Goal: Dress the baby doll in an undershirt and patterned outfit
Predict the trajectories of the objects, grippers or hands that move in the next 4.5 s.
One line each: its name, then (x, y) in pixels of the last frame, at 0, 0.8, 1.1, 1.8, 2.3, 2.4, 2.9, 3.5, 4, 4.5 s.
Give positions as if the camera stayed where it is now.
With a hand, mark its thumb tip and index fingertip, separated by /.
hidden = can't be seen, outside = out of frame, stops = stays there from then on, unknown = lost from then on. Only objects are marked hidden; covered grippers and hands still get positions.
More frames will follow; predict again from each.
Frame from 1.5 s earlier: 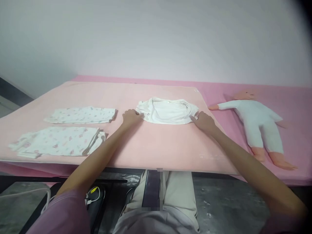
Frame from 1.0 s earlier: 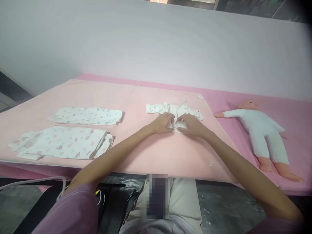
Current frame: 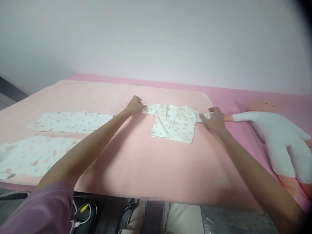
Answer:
left hand: (145, 106)/(141, 101) (166, 108)/(166, 107) (168, 107)/(171, 105) (170, 107)/(173, 106) (171, 108)/(171, 108) (172, 111)/(173, 111) (172, 108)/(173, 107) (166, 108)/(167, 104) (151, 105)/(147, 102) (160, 108)/(157, 107)
right hand: (200, 114)/(209, 110) (178, 139)/(182, 143) (174, 128)/(174, 127) (166, 122)/(176, 126) (176, 124)/(181, 130) (178, 124)/(181, 127) (173, 130)/(175, 132) (175, 134)/(171, 129) (197, 113)/(201, 109) (192, 111)/(198, 108)

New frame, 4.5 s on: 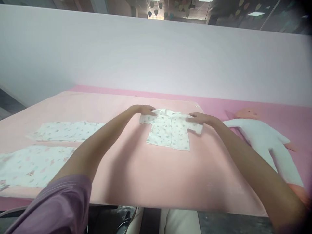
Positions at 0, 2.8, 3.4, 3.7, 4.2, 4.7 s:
white baby shirt with small green print: (170, 129) hidden (68, 136) stops
black smartphone: (152, 221) (152, 221) (152, 221) (157, 211) (155, 215) (158, 214)
right hand: (185, 119)/(190, 117) (126, 167)/(125, 163) (162, 228)/(166, 225) outside outside/(158, 233) outside/(161, 214)

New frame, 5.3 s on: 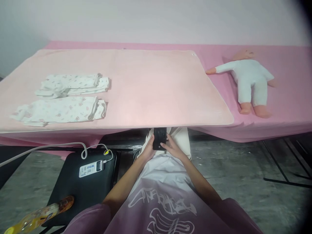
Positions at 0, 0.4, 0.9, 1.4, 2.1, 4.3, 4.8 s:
black smartphone: (160, 138) (159, 138) (160, 138) (159, 139) (159, 139) (100, 192) hidden
left hand: (154, 134)/(160, 133) (154, 133)/(159, 131) (154, 134)/(159, 132) (154, 135)/(159, 133) (155, 136)/(159, 134) (97, 192)/(100, 183) unknown
right hand: (160, 144)/(162, 132) (158, 147)/(163, 130) (160, 145)/(163, 131) (158, 151)/(163, 132) (157, 150)/(163, 132) (166, 140)/(165, 142) (165, 141)/(164, 144)

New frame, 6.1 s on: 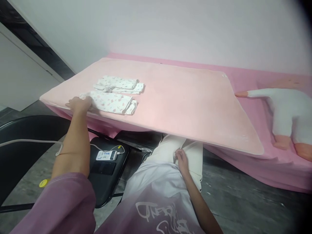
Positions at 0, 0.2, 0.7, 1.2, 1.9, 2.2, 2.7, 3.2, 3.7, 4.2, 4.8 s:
white baby shirt with pink print: (107, 101) (107, 101) (136, 84) (202, 149) (189, 150) (191, 153) (201, 121) (189, 93) (185, 100) stops
right hand: (177, 151)/(176, 154) (176, 152)/(175, 155) (177, 154)/(176, 152) (190, 160)/(200, 135) (190, 152)/(206, 140) (194, 146)/(199, 137) outside (247, 78)/(251, 82) (214, 93)/(215, 89) (225, 88)/(227, 89) (224, 89)/(226, 86)

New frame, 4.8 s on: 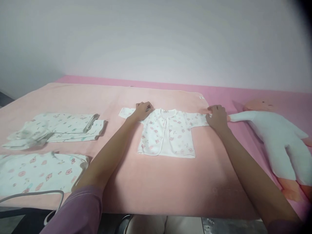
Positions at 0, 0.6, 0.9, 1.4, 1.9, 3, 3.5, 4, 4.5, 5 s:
left hand: (153, 109)/(151, 110) (154, 109)/(151, 111) (153, 108)/(151, 111) (154, 108)/(151, 111) (154, 108)/(151, 111) (153, 109)/(151, 111) (154, 109)/(151, 111) (154, 108)/(152, 111) (158, 117)/(163, 116) (159, 120)/(161, 118)
right hand: (207, 113)/(208, 109) (191, 99)/(194, 95) (193, 99)/(197, 95) (196, 96)/(199, 94) (202, 94)/(203, 94) unknown

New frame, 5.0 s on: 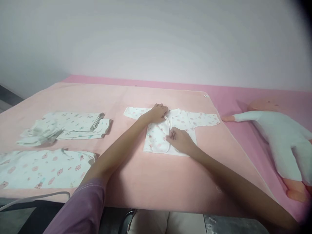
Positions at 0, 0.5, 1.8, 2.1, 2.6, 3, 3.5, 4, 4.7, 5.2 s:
left hand: (163, 119)/(165, 117) (168, 116)/(168, 117) (154, 111)/(159, 110) (153, 111)/(154, 109) (161, 110)/(157, 111) (159, 114)/(162, 110) (165, 127)/(162, 115) (170, 118)/(168, 111) (187, 112)/(183, 115) (191, 119)/(193, 115)
right hand: (166, 139)/(172, 139) (165, 140)/(173, 144) (141, 134)/(143, 134) (140, 149)/(132, 139) (134, 168)/(126, 149) (158, 147)/(149, 132) (170, 155)/(164, 137) (174, 151)/(179, 148) (184, 140)/(190, 145) (208, 138)/(204, 130)

